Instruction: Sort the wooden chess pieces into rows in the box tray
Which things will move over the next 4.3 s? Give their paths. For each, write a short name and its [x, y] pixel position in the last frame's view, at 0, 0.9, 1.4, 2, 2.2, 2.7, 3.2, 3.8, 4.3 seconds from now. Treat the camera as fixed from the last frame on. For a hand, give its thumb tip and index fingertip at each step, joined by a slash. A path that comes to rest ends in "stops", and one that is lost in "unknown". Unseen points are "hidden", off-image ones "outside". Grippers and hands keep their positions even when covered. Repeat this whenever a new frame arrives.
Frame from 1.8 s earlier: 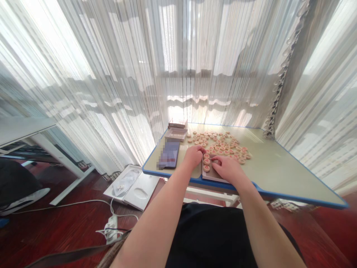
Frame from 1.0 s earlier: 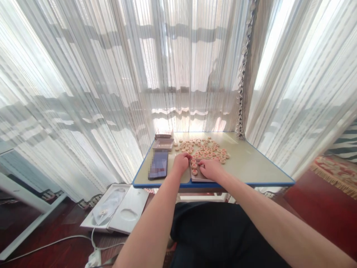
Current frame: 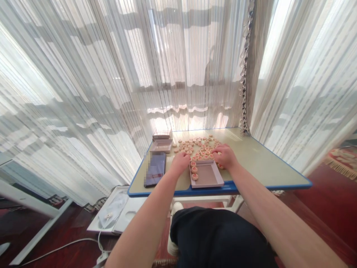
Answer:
round wooden chess piece with red character: hidden hidden hidden hidden [209, 150] [209, 151] [207, 144] [205, 140] [204, 142]
left hand: [190, 154]/[190, 158] [200, 147]/[200, 150] [199, 147]/[199, 151] [198, 144]/[199, 148] [198, 144]/[199, 149] [197, 143]/[197, 147] [201, 146]/[204, 146] [206, 143]/[204, 141] [205, 146]/[204, 141]
right hand: [214, 152]/[211, 155] [207, 153]/[208, 156] [204, 154]/[209, 156] [206, 154]/[205, 154] [205, 154]/[206, 152] [207, 154]/[206, 154] [203, 147]/[203, 145] [206, 141]/[206, 138] [206, 143]/[204, 142]

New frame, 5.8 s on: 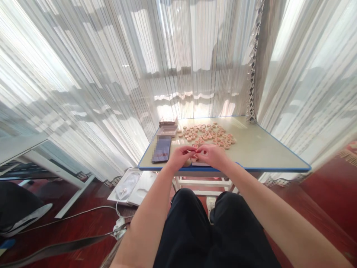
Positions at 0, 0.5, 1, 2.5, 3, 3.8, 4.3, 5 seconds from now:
right hand: [197, 154]/[197, 154] [199, 158]/[197, 160] [207, 157]/[207, 162] [201, 154]/[199, 151] [197, 155]/[194, 152] [201, 156]/[198, 157] [202, 154]/[200, 155] [202, 154]/[199, 152]

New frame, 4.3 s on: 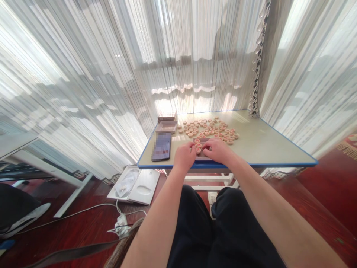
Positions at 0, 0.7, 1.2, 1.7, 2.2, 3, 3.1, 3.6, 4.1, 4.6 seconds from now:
right hand: [205, 150]/[203, 151] [205, 150]/[201, 149] [205, 150]/[200, 148] [204, 151]/[202, 150] [202, 151]/[199, 147] [201, 151]/[198, 145] [201, 150]/[198, 145] [201, 150]/[198, 145] [201, 150]/[198, 145] [199, 151]/[200, 148]

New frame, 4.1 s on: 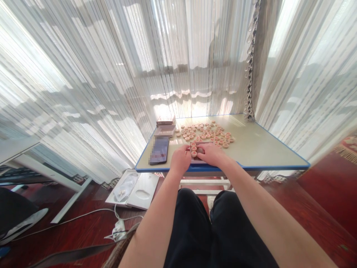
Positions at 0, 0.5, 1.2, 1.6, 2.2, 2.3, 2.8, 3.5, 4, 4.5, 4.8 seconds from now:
left hand: [188, 151]/[192, 148] [190, 151]/[192, 148] [190, 150]/[191, 148] [190, 150]/[192, 148] [190, 149]/[192, 148] [189, 149]/[192, 148] [189, 149]/[191, 147] [209, 126]/[210, 126] [201, 124]/[202, 126] [204, 127]/[204, 131] [208, 128]/[208, 131]
right hand: [197, 154]/[195, 149] [195, 154]/[197, 152] [194, 155]/[198, 153] [194, 155]/[198, 153] [200, 146]/[202, 151] [200, 146]/[202, 152] [222, 139]/[219, 138] [221, 141]/[220, 139] [220, 140]/[220, 140] [220, 140]/[222, 140] [219, 137]/[222, 137]

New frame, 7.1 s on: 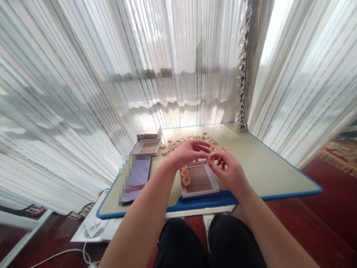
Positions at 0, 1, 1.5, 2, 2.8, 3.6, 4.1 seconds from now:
round wooden chess piece with red character: [211, 159] [212, 156] [208, 159] [202, 178] [198, 183] [204, 186] [204, 187]
left hand: [210, 156]/[213, 147] [210, 160]/[211, 153] [196, 147]/[199, 148] [183, 171]/[186, 171] [185, 175]/[178, 179] [186, 178]/[181, 180] [186, 177]/[182, 177]
right hand: [211, 162]/[212, 158] [212, 162]/[213, 157] [210, 164]/[209, 160] [205, 181]/[205, 179] [201, 185]/[199, 183] [207, 183]/[206, 189] [206, 181]/[209, 188]

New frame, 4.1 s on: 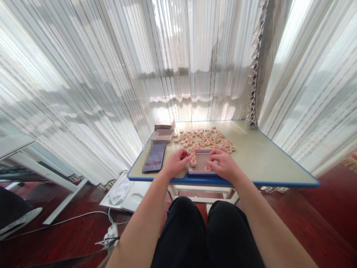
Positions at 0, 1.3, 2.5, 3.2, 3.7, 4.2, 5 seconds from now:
round wooden chess piece with red character: [208, 168] [208, 168] [208, 168] [201, 170] [198, 168] [198, 168] [194, 169]
right hand: [208, 162]/[210, 168] [207, 162]/[207, 169] [208, 164]/[208, 170] [204, 166]/[205, 172] [202, 167]/[203, 172] [203, 167]/[202, 171] [202, 169]/[200, 171]

